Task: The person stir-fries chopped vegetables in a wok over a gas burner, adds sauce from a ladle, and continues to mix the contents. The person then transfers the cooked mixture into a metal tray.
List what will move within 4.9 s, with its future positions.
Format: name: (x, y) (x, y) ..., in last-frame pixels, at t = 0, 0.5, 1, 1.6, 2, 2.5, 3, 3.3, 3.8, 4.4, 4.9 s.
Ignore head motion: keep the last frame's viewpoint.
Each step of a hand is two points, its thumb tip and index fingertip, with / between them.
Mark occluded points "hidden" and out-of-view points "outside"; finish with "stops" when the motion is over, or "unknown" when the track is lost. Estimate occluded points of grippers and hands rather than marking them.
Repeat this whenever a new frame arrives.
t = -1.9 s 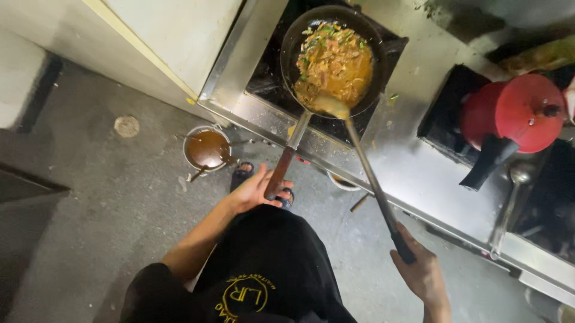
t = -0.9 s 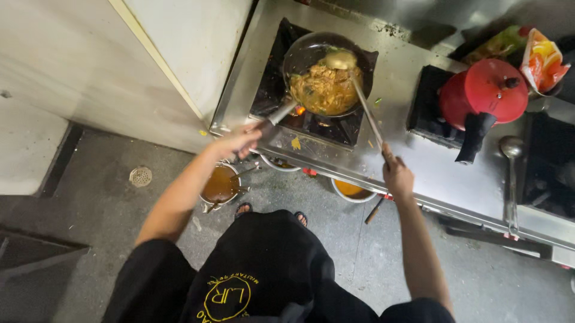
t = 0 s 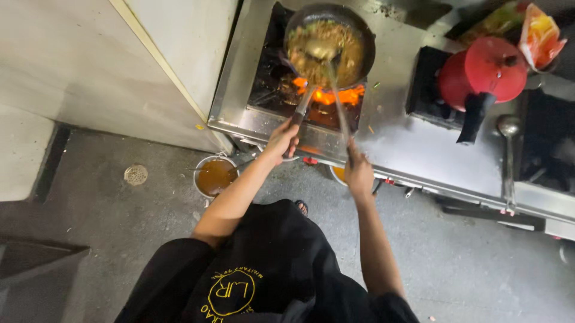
black wok with long handle: (329, 48) (296, 54) (306, 40) (302, 20) (308, 57) (318, 59) (311, 52) (314, 46) (325, 42) (319, 36) (316, 46)
long metal ladle with black grip: (339, 103) (324, 81) (335, 74) (328, 74) (352, 100) (374, 66) (381, 62) (363, 88) (362, 111) (372, 116) (338, 98)
left hand: (298, 128)/(298, 117) (263, 143)/(262, 130) (244, 114)/(246, 103) (270, 117)/(268, 107) (272, 150)/(269, 137) (274, 146)/(273, 134) (274, 142)/(271, 130) (282, 133)/(280, 124) (287, 131)/(287, 121) (277, 133)/(279, 125) (285, 130)/(287, 122)
right hand: (351, 161)/(353, 140) (320, 145)/(330, 121) (378, 122)/(362, 104) (343, 144)/(346, 123) (350, 173)/(363, 151) (376, 125)/(387, 102) (379, 138)/(393, 114) (362, 151)/(375, 129) (355, 178)/(370, 160) (365, 190)/(381, 168) (353, 159)/(359, 138)

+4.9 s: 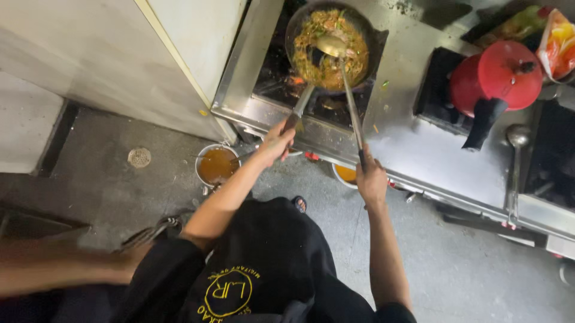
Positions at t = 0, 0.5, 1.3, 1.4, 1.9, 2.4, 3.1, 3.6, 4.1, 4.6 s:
black wok with long handle: (332, 48) (310, 59) (333, 48) (325, 53) (318, 59) (318, 57) (345, 39) (311, 38) (324, 40) (322, 43)
long metal ladle with black grip: (350, 102) (339, 117) (382, 79) (373, 99) (357, 109) (352, 99) (367, 65) (326, 97) (323, 93) (329, 87)
left hand: (293, 132)/(296, 124) (288, 140)/(288, 132) (272, 129)/(273, 111) (276, 142)/(274, 125) (291, 153)/(287, 136) (299, 152)/(294, 136) (266, 109)/(269, 98) (287, 132)/(281, 114) (296, 135)/(292, 118) (298, 137)/(293, 120)
right hand: (360, 166)/(368, 145) (343, 172)/(353, 152) (398, 143)/(401, 119) (379, 163)/(389, 142) (348, 179)/(361, 155) (336, 161)/(352, 141) (396, 134)/(393, 115) (333, 165)/(343, 140) (324, 161)/(337, 135) (323, 154)/(337, 133)

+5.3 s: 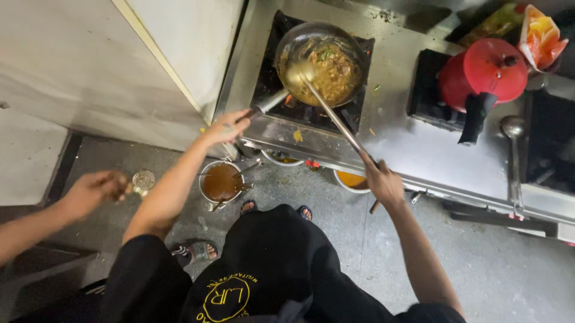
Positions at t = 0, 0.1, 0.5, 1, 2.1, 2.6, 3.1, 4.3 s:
black wok with long handle: (322, 65) (323, 68) (322, 68) (324, 75) (326, 90) (316, 74) (324, 80) (308, 69)
long metal ladle with black grip: (335, 118) (343, 122) (363, 133) (349, 148) (357, 154) (346, 131) (336, 124) (318, 125)
left hand: (249, 124)/(253, 109) (259, 134)/(261, 118) (283, 151)/(279, 136) (295, 166)/(290, 150) (293, 166)/(292, 152) (292, 163)/(285, 148) (247, 136)/(252, 122) (289, 146)/(291, 139)
right hand: (368, 170)/(365, 153) (377, 168)/(372, 150) (372, 196)/(376, 174) (357, 207)/(359, 185) (362, 209)/(366, 190) (345, 189)/(354, 172) (377, 177)/(367, 159) (334, 184)/(336, 164)

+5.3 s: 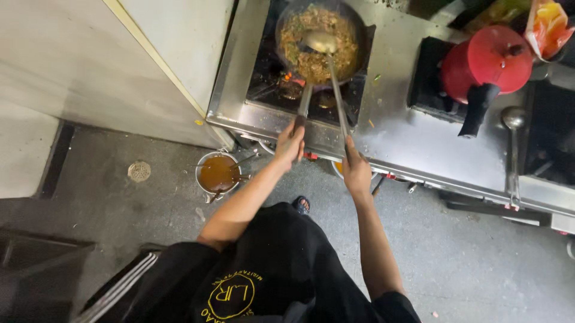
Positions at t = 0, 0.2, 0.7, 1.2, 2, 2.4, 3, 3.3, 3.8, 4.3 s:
black wok with long handle: (322, 41) (318, 62) (341, 47) (318, 55) (301, 41) (311, 79) (300, 78) (302, 73) (324, 66) (299, 83)
long metal ladle with black grip: (339, 99) (341, 133) (353, 91) (335, 98) (355, 79) (421, 49) (367, 31) (355, 34) (368, 32) (381, 16)
left hand: (303, 129)/(301, 117) (301, 158)/(296, 145) (271, 111)/(275, 99) (256, 131)/(258, 122) (237, 126)/(240, 115) (240, 153)/(246, 140) (231, 153)/(234, 142) (236, 150)/(238, 139) (255, 140)/(258, 128) (250, 166)/(251, 155)
right hand: (345, 164)/(350, 144) (340, 196)/(350, 177) (371, 152)/(372, 132) (362, 160)/(363, 141) (355, 144)/(361, 123) (403, 128)/(418, 109) (410, 75)/(409, 51) (394, 68)/(390, 45) (398, 63)/(397, 44) (429, 51)/(417, 37)

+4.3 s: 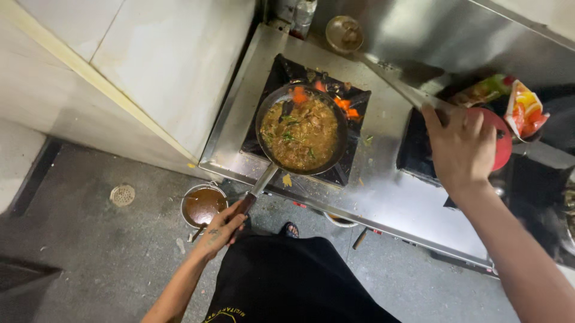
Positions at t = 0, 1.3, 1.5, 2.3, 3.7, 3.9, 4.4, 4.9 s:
black wok with long handle: (301, 129) (320, 89) (316, 101) (346, 101) (329, 104) (339, 100) (336, 94) (314, 92)
long metal ladle with black grip: (395, 83) (327, 156) (334, 170) (347, 137) (350, 167) (359, 166) (336, 141) (351, 157)
left hand: (243, 216)/(245, 200) (283, 183)/(284, 184) (284, 191)/(284, 179) (284, 170)/(286, 170) (295, 189)/(297, 184) (308, 182)/(308, 179) (277, 162)/(278, 163) (280, 173)/(278, 159)
right hand: (443, 127)/(431, 111) (334, 233)/(343, 213) (343, 237)/(352, 213) (376, 193)/(380, 172) (345, 227)/(359, 208) (341, 225)/(356, 210) (356, 197)/(360, 177) (353, 218)/(365, 199)

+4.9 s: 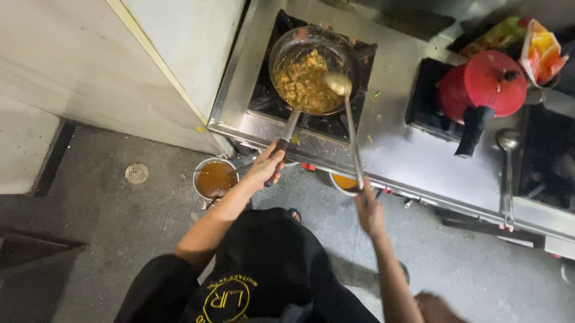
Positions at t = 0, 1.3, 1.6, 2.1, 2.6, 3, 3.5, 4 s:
black wok with long handle: (314, 71) (324, 75) (327, 86) (336, 75) (321, 71) (331, 61) (331, 64) (334, 70)
long metal ladle with black grip: (351, 135) (345, 129) (355, 138) (338, 115) (366, 113) (346, 113) (342, 115) (347, 122)
left hand: (283, 151)/(281, 139) (301, 161)/(297, 147) (304, 166)/(300, 152) (275, 134)/(280, 125) (282, 148)/(280, 136) (300, 141)/(297, 128) (306, 149)/(305, 140) (308, 151)/(308, 142)
right hand: (355, 194)/(367, 174) (342, 183)/(354, 165) (343, 199)/(356, 184) (352, 168)/(358, 148) (375, 165)/(382, 144) (355, 170)/(362, 151) (350, 176)/(358, 157) (351, 179)/(361, 159)

